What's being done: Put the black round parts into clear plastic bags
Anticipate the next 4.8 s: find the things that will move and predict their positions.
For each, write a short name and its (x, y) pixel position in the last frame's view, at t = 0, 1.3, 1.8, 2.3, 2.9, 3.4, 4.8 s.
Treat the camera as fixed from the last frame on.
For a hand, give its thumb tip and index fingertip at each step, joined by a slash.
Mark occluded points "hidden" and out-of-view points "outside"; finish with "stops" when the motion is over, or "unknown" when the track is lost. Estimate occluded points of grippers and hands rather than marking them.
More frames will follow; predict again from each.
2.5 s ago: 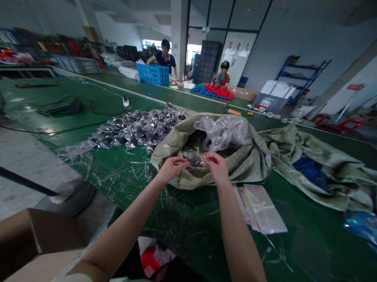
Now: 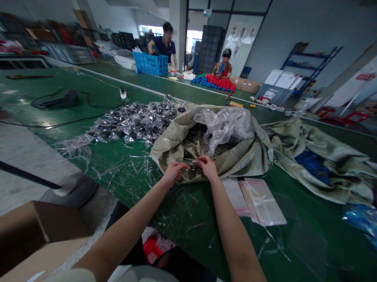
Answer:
black round part in clear bag: (192, 167) (194, 165) (191, 167) (194, 164) (154, 140) hidden hidden
left hand: (187, 163)/(189, 168) (185, 167)/(186, 172) (187, 168)/(186, 173) (191, 165)/(189, 167) (159, 145)/(151, 144) (157, 135)/(156, 133) (195, 160)/(192, 157)
right hand: (198, 161)/(198, 160) (201, 164)/(202, 160) (197, 167)/(199, 164) (199, 165)/(198, 164) (210, 177)/(208, 174) (233, 193)/(237, 188) (220, 191)/(226, 190)

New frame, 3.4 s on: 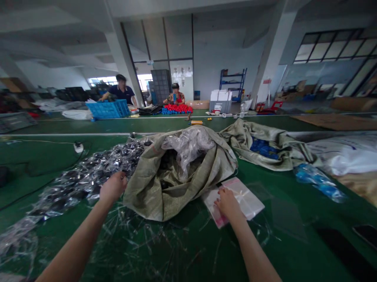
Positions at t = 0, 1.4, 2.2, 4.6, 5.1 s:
black round part: hidden (169, 182) (171, 193) hidden hidden
left hand: (125, 178)/(124, 176) (173, 187)/(170, 184) (174, 194)/(174, 189) unknown
right hand: (217, 201)/(218, 195) (205, 206)/(209, 202) (213, 192)/(216, 194) unknown

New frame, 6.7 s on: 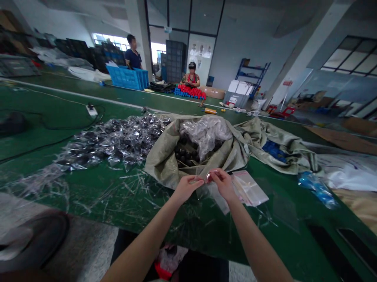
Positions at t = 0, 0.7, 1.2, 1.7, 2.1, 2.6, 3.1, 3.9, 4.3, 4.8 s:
small clear plastic bag: (206, 188) (234, 208) (208, 188) (206, 195) (192, 188) (195, 179) (224, 183) (232, 181) stops
left hand: (206, 182)/(205, 183) (236, 214)/(231, 219) (207, 180)/(205, 182) (197, 198)/(196, 182) (187, 187)/(186, 190) (186, 175)/(185, 178) (187, 162)/(187, 159) (179, 150)/(177, 152) (186, 160)/(183, 162) (181, 154)/(179, 155)
right hand: (211, 174)/(210, 174) (249, 165)/(242, 170) (226, 178)/(213, 183) (206, 179)/(208, 189) (199, 184)/(198, 173) (212, 175)/(212, 176) (227, 161)/(231, 164) (234, 157)/(237, 161) stops

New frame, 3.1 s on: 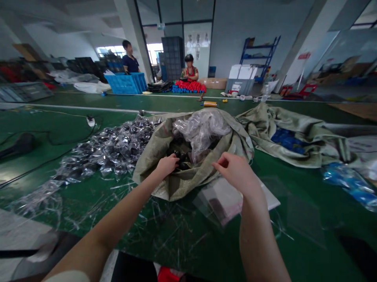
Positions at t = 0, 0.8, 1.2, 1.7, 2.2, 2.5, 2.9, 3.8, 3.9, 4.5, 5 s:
small clear plastic bag: (211, 192) (219, 190) (218, 191) (220, 192) (219, 192) (219, 192) (218, 191) (218, 195) (218, 193) (203, 178) (202, 180)
left hand: (178, 165)/(180, 161) (167, 153)/(167, 155) (177, 163)/(175, 165) (171, 157)/(170, 157) (178, 161)/(177, 160) (177, 160)/(176, 161) (177, 206)/(174, 208) (177, 165)/(174, 160) (177, 164)/(175, 157) (199, 154)/(198, 156) (188, 151)/(191, 149)
right hand: (215, 163)/(220, 168) (222, 158)/(227, 164) (221, 159)/(226, 164) (223, 158)/(228, 164) (222, 159)/(227, 164) (223, 158)/(228, 164) (221, 159)/(226, 164) (223, 156)/(226, 159) (225, 155)/(225, 153) (203, 169)/(196, 147) (199, 172)/(191, 157)

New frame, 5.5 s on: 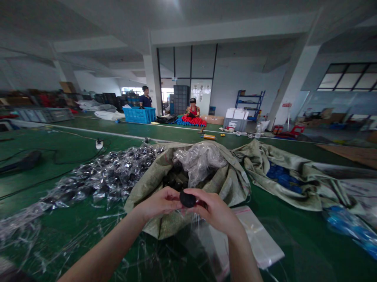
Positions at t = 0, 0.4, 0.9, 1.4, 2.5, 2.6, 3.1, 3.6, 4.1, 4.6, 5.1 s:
small clear plastic bag: (191, 218) (189, 213) (184, 201) (181, 200) (175, 182) (176, 182) (179, 187) (176, 188) (175, 192) (177, 198) (180, 196)
black round part: (188, 199) (195, 188) (209, 200) (193, 204) (190, 202) (189, 203) (191, 196) (181, 199) stops
left hand: (182, 208)/(184, 211) (184, 207)/(184, 212) (178, 198)/(177, 197) (182, 198)/(179, 194) (173, 190)/(172, 196) (176, 191)/(175, 197) (175, 196)/(176, 197) (174, 195)/(174, 198) (174, 198)/(175, 202) (174, 197)/(174, 204) (174, 192)/(175, 200)
right hand: (191, 208)/(183, 192) (196, 196)/(194, 181) (196, 200)/(196, 191) (188, 204)/(187, 204) (185, 202)/(181, 193) (188, 208)/(180, 192) (182, 201)/(181, 198) (181, 209)/(176, 198) (184, 209)/(178, 195) (184, 208)/(178, 196) (187, 191)/(181, 193)

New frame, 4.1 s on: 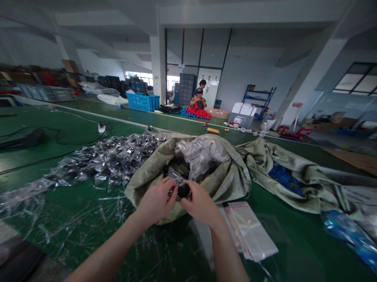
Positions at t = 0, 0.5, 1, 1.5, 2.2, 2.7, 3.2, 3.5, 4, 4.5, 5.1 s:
small clear plastic bag: (177, 182) (179, 188) (182, 186) (180, 185) (171, 180) (171, 214) (165, 210) (164, 209) (164, 209) (165, 212) (165, 212)
black round part: (183, 190) (183, 189) (182, 189) (180, 186) (171, 181) (168, 197) (165, 214) (163, 214) stops
left hand: (176, 188)/(177, 192) (175, 187)/(175, 194) (176, 182)/(176, 189) (173, 179)/(175, 188) (164, 179)/(164, 185) (166, 208)/(163, 210) (159, 201)/(156, 207) (160, 193)/(161, 205) (158, 195)/(157, 206) (169, 200)/(171, 196) (167, 196)/(166, 195)
right hand: (185, 199)/(180, 185) (185, 198)/(180, 186) (189, 183)/(182, 183) (190, 186)/(181, 183) (177, 181)/(177, 176) (176, 199)/(177, 204) (175, 202)/(173, 205) (174, 195)/(172, 199) (174, 196)/(172, 199) (171, 196)/(168, 200) (170, 199)/(166, 203)

